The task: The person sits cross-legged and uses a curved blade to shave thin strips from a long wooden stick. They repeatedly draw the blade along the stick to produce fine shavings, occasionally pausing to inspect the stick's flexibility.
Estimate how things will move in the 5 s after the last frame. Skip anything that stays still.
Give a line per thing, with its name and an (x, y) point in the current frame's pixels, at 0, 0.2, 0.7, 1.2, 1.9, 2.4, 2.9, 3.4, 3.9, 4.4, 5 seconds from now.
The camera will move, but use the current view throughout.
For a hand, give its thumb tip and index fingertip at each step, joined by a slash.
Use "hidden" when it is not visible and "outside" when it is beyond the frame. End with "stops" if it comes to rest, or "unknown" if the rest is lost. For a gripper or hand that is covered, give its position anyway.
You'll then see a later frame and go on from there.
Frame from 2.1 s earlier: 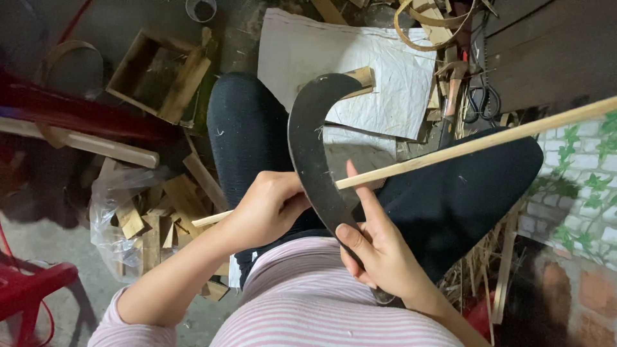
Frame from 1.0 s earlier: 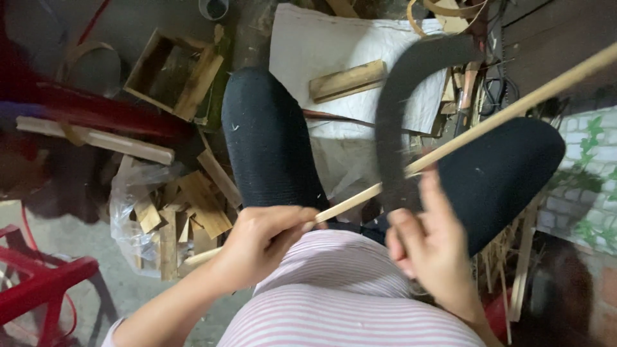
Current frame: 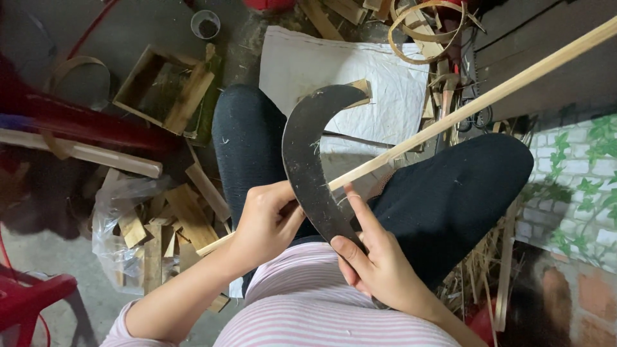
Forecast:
curved billhook blade with wooden handle: (323, 212) (317, 221) (309, 225) (362, 205) (455, 166) (350, 173) (342, 183) (474, 171) (326, 191) (336, 191) (401, 172)
long thin bamboo stick: (381, 160) (377, 170) (370, 172) (373, 151) (373, 154) (399, 142) (385, 153) (335, 146) (360, 151) (369, 155) (327, 146)
left hand: (309, 196)/(316, 208) (300, 208)/(310, 220) (291, 219)/(296, 235) (307, 200)/(315, 201) (297, 197)/(304, 195) (321, 180)/(320, 172) (315, 179)/(337, 181) (300, 166)/(306, 168) (296, 180)/(313, 187) (312, 178)/(293, 197) (306, 171)/(307, 159)
right hand: (334, 240)/(342, 184) (331, 250)/(340, 191) (328, 257)/(336, 199) (369, 243)/(386, 179) (454, 209)/(472, 160) (359, 198)/(360, 147) (351, 208)/(365, 149) (468, 195)/(498, 148) (338, 220)/(344, 164) (346, 221)/(371, 161) (399, 205)/(410, 148)

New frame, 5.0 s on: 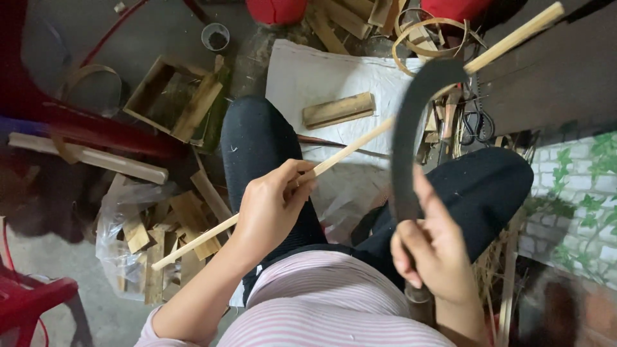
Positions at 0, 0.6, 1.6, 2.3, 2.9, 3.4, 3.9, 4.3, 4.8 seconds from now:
curved billhook blade with wooden handle: (405, 188) (341, 194) (320, 213) (295, 240) (456, 250) (339, 200) (359, 181) (342, 197) (332, 197)
long thin bamboo stick: (333, 160) (367, 159) (377, 182) (341, 202) (333, 184) (363, 152) (389, 152) (374, 157) (355, 162)
left hand: (311, 184)/(312, 173) (324, 179)/(310, 205) (309, 207)/(321, 211) (278, 239)/(280, 247) (313, 200)/(324, 185) (314, 173)/(314, 190) (335, 173)/(345, 165) (322, 178)/(327, 189) (308, 181)/(309, 192)
right hand: (403, 221)/(414, 164) (349, 223)/(354, 169) (333, 248)/(338, 194) (313, 271)/(330, 202) (447, 300)/(450, 285) (350, 232)/(359, 173) (366, 205)/(364, 155) (349, 225)/(353, 187) (344, 238)/(355, 175)

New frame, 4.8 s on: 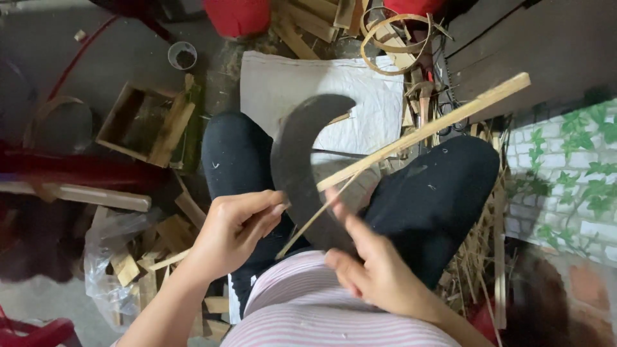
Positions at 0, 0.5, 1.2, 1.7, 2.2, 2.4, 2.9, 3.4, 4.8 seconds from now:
curved billhook blade with wooden handle: (310, 217) (319, 210) (427, 190) (397, 185) (342, 208) (336, 211) (312, 236) (569, 202) (347, 208)
long thin bamboo stick: (326, 183) (298, 195) (312, 193) (336, 189) (328, 189) (321, 195) (330, 215) (265, 222) (282, 205)
left hand: (280, 209)/(283, 218) (269, 208)/(286, 211) (291, 201)/(308, 207) (342, 181)/(335, 205) (308, 192)/(325, 196) (305, 199)/(325, 206) (292, 225)/(310, 235) (269, 220)/(277, 214) (286, 206)/(299, 195)
right hand: (326, 257)/(331, 191) (339, 251)/(341, 187) (430, 224)/(415, 160) (402, 207)/(394, 161) (352, 239)/(350, 182) (345, 243)/(349, 183) (327, 269)/(341, 195) (548, 216)/(544, 236) (358, 242)/(363, 179)

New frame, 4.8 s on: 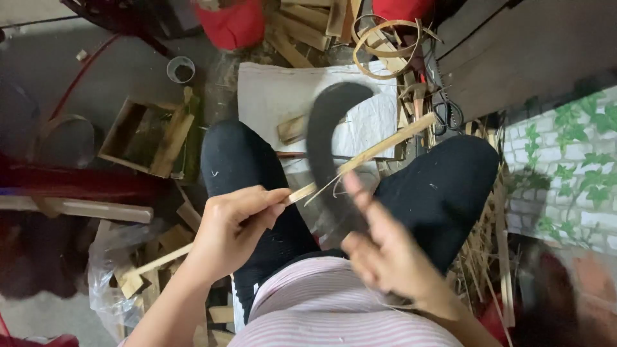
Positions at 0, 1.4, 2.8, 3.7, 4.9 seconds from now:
curved billhook blade with wooden handle: (339, 207) (376, 200) (491, 183) (376, 190) (363, 221)
long thin bamboo stick: (275, 206) (294, 215) (232, 247) (264, 191) (275, 190)
thin bent bamboo shaving: (397, 307) (397, 307) (397, 307) (397, 307) (382, 282)
left hand: (279, 207)/(292, 196) (299, 211)/(313, 208) (265, 221)/(269, 233) (278, 169)/(282, 169) (288, 176)/(292, 182)
right hand: (351, 240)/(353, 179) (381, 218)/(369, 172) (487, 199)/(493, 154) (363, 191)/(375, 173) (424, 325)/(366, 314)

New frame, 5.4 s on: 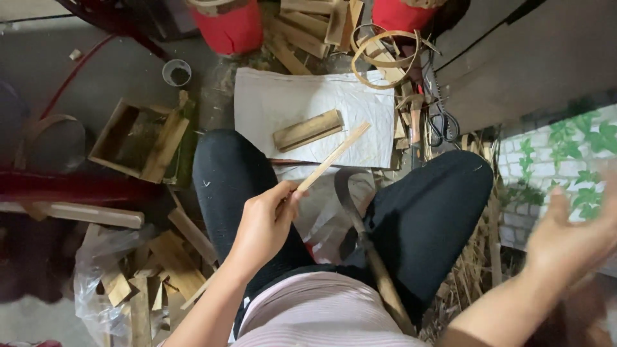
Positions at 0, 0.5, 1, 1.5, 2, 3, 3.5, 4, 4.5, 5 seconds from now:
curved billhook blade with wooden handle: (364, 239) (359, 234) (402, 188) (341, 216) (316, 215) (305, 251) (467, 207) (310, 254) (338, 232) (349, 234)
long thin bamboo stick: (275, 212) (268, 207) (245, 211) (265, 207) (251, 202) (283, 236) (217, 258) (267, 234) (267, 242) (252, 222)
thin bent bamboo shaving: (425, 170) (446, 86) stops
left hand: (300, 196)/(305, 200) (296, 179)/(300, 180) (265, 175)/(271, 174) (297, 183)/(300, 179) (277, 190)/(289, 187) (290, 233)/(292, 246) (233, 253)/(235, 261) (277, 233)/(282, 236) (295, 235)/(300, 235) (284, 201)/(299, 203)
right hand: (556, 190)/(607, 167) (335, 230)/(356, 203) (431, 165)/(383, 160) (333, 244)/(335, 219) (325, 216)/(286, 208) (318, 273)/(309, 229) (470, 220)/(471, 234) (321, 275)/(319, 218) (352, 261)/(340, 215) (356, 258)/(351, 210)

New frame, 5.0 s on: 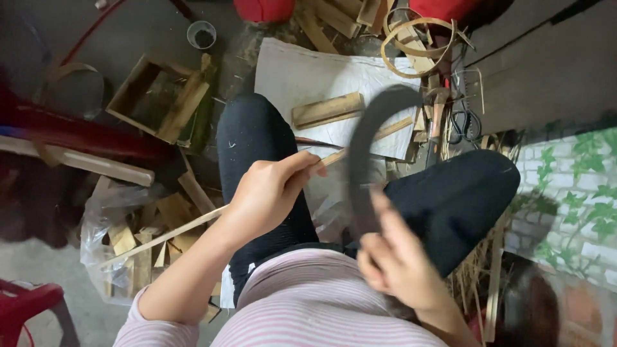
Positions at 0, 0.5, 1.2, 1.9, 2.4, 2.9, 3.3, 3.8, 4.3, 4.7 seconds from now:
curved billhook blade with wooden handle: (364, 212) (353, 208) (357, 210) (373, 232) (363, 224) stops
long thin bamboo stick: (270, 187) (282, 199) (199, 194) (104, 77) (277, 135) (288, 151) (298, 165) (313, 236) (313, 269) (309, 267)
left hand: (305, 170)/(319, 174) (311, 192)/(310, 202) (266, 155)/(272, 155) (83, 93)/(119, 92) (200, 112)/(196, 104) (207, 127)/(201, 120) (202, 145)/(198, 137) (141, 227)/(172, 206) (161, 187)/(195, 204) (195, 157)/(211, 188)
right hand: (368, 237)/(368, 190) (377, 213)/(362, 221) (345, 189)/(359, 174) (332, 193)/(337, 174) (400, 148)/(400, 127) (371, 153)/(384, 128) (441, 148)/(440, 131) (440, 166)/(430, 160) (443, 169)/(401, 165) (438, 179)/(415, 179)

